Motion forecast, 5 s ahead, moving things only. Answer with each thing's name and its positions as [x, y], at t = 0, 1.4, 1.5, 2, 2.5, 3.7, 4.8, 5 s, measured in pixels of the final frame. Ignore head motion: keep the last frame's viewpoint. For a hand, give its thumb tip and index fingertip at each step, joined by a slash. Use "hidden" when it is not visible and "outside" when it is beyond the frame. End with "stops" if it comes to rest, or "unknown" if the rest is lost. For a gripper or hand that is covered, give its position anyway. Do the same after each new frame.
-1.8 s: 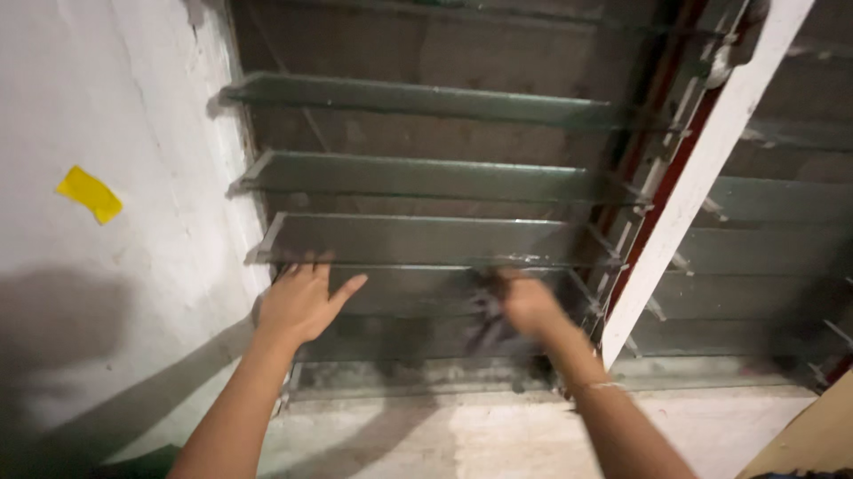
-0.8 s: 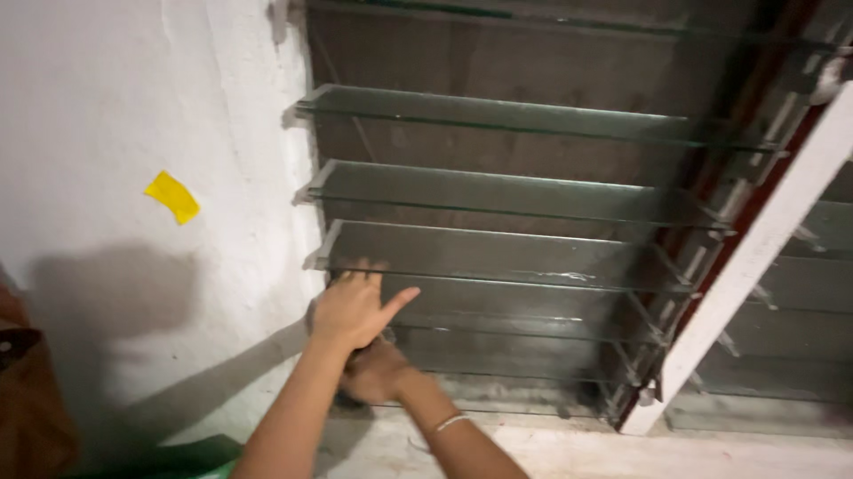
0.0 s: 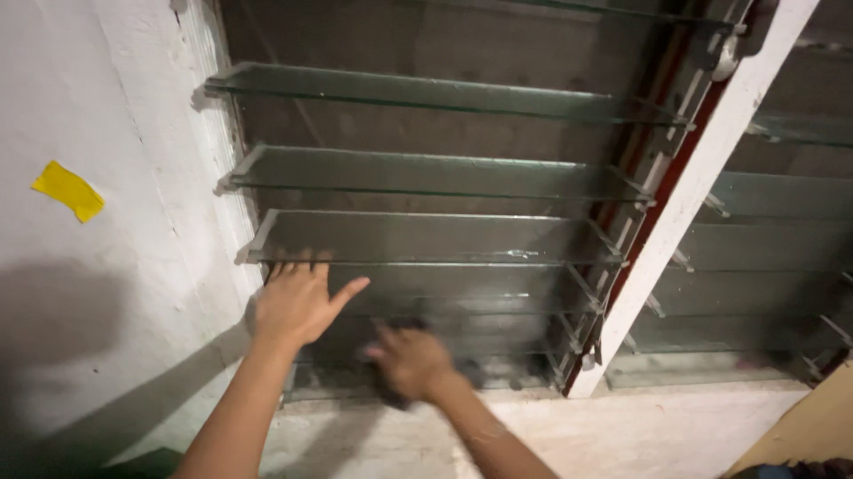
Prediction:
dark gray cleaning cloth: [404, 365] [365, 377] [335, 407] [513, 393] [354, 402] [342, 413] [329, 406] [466, 381]
left hand: [364, 280]/[323, 249] [358, 330]/[330, 305] [358, 331]/[330, 305] [363, 334]/[333, 310] [369, 337]/[333, 309] [367, 335]/[334, 301] [362, 337]/[322, 307] [368, 339]/[330, 304]
right hand: [379, 360]/[372, 350] [350, 394]/[355, 397] [311, 395]/[317, 390] [509, 380]/[507, 368] [321, 415]/[319, 395] [335, 415]/[332, 392] [350, 402]/[347, 386] [476, 382]/[470, 370]

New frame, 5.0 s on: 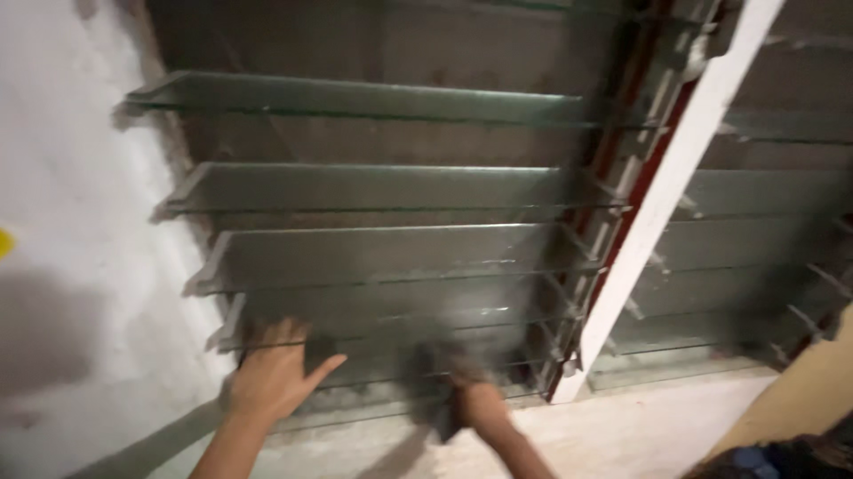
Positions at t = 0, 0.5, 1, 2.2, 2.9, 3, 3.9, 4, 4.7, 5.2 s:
dark gray cleaning cloth: [449, 392] [372, 401] [390, 414] [492, 388] [315, 392] [372, 391] [300, 450] [322, 432] [439, 401] [332, 429]
right hand: [459, 393]/[453, 381] [353, 427]/[361, 390] [387, 425]/[382, 392] [478, 400]/[484, 370] [321, 429]/[316, 404] [354, 420]/[352, 395] [278, 434]/[281, 419] [333, 411]/[332, 380] [405, 428]/[416, 379] [337, 419]/[329, 396]

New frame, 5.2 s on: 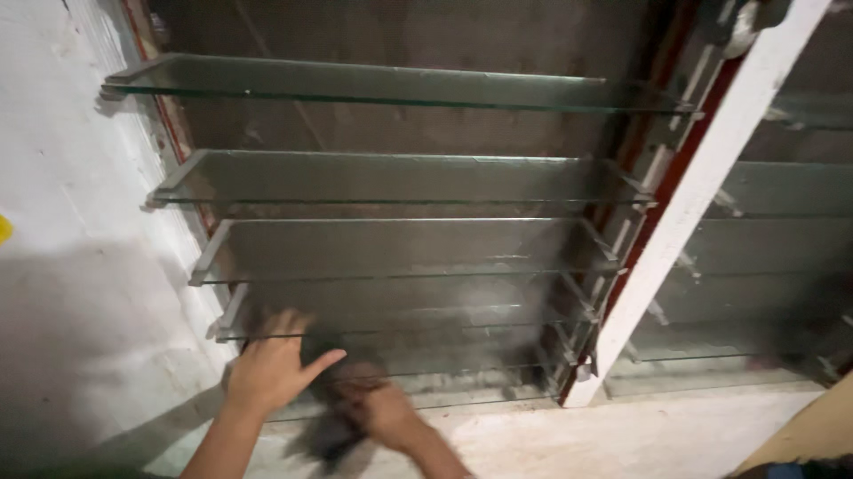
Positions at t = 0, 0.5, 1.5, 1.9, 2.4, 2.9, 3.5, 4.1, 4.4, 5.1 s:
dark gray cleaning cloth: [340, 419] [507, 377] [510, 395] [384, 397] [391, 408] [429, 383] [467, 450] [417, 353] [308, 379] [498, 354]
left hand: [342, 355]/[309, 314] [346, 354]/[310, 309] [350, 353]/[314, 308] [343, 355]/[306, 305] [339, 354]/[301, 312] [341, 355]/[301, 315] [343, 352]/[306, 317] [327, 341]/[308, 302] [310, 333]/[301, 301] [326, 338]/[298, 302]
right hand: [345, 409]/[337, 386] [491, 402]/[480, 361] [492, 382]/[507, 344] [351, 401]/[369, 350] [388, 395]/[386, 361] [400, 420]/[397, 390] [447, 425]/[444, 402] [394, 379]/[388, 348] [302, 379]/[296, 362] [452, 350]/[453, 302]

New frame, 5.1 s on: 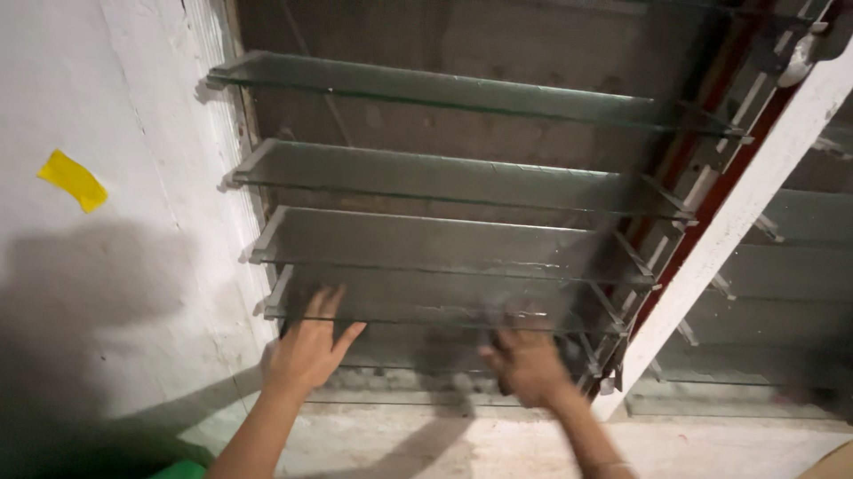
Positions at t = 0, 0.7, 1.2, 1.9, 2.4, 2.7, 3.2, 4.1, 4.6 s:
dark gray cleaning cloth: [526, 357] [517, 357] [469, 359] [544, 361] [533, 359] [382, 342] [557, 362] [432, 356] [555, 321]
left hand: [361, 325]/[336, 288] [359, 323]/[338, 294] [369, 328]/[343, 307] [369, 321]/[343, 303] [377, 333]/[341, 301] [363, 319]/[339, 284] [365, 325]/[335, 299] [351, 318]/[328, 300] [354, 320]/[329, 305]
right hand: [480, 349]/[486, 301] [492, 344]/[493, 320] [444, 364]/[439, 330] [538, 354]/[534, 330] [483, 346]/[488, 318] [346, 356]/[354, 324] [524, 355]/[539, 322] [464, 383]/[443, 340] [568, 328]/[577, 315]

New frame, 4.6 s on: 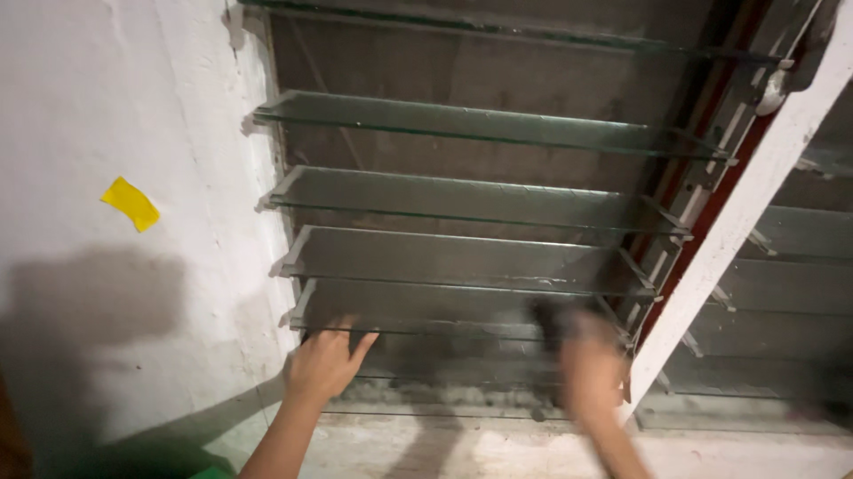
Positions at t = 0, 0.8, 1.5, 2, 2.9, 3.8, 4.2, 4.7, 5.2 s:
dark gray cleaning cloth: [566, 339] [557, 328] [577, 342] [603, 348] [550, 332] [598, 338] [601, 370] [679, 271] [352, 256]
left hand: [375, 334]/[351, 319] [363, 347]/[356, 332] [389, 287]/[360, 273] [388, 284]/[366, 278] [382, 285]/[362, 278] [399, 292]/[357, 268] [397, 291]/[361, 265] [397, 291]/[353, 264] [379, 304]/[368, 273]
right hand: [579, 346]/[588, 333] [538, 314]/[531, 293] [538, 334]/[541, 295] [526, 327]/[531, 310] [507, 337]/[494, 314] [560, 321]/[565, 299] [597, 370]/[591, 346] [697, 279]/[698, 246] [336, 269]/[340, 250]

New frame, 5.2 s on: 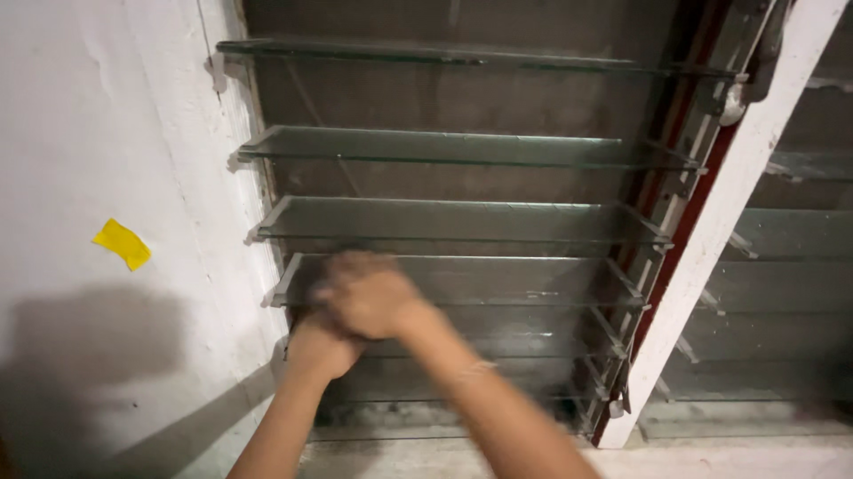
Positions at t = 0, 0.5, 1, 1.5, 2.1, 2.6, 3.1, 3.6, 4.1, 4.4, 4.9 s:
dark gray cleaning cloth: [340, 286] [567, 292] [460, 298] [599, 311] [434, 288] [553, 244] [325, 241] [603, 230] [339, 256] [461, 235] [525, 237]
left hand: [368, 330]/[357, 302] [375, 326]/[355, 310] [374, 266]/[353, 248] [374, 261]/[354, 259] [362, 260]/[359, 254] [364, 265]/[353, 263] [357, 295]/[359, 281] [365, 264]/[349, 253] [378, 288]/[374, 273] [361, 271]/[349, 256] [382, 273]/[359, 253]
right hand: [325, 299]/[329, 282] [552, 280]/[551, 276] [425, 298]/[418, 276] [585, 304]/[593, 291] [420, 317]/[410, 292] [540, 227]/[531, 209] [289, 239]/[292, 219] [562, 215]/[564, 201] [296, 239]/[308, 195] [435, 223]/[441, 210] [497, 239]/[496, 217]

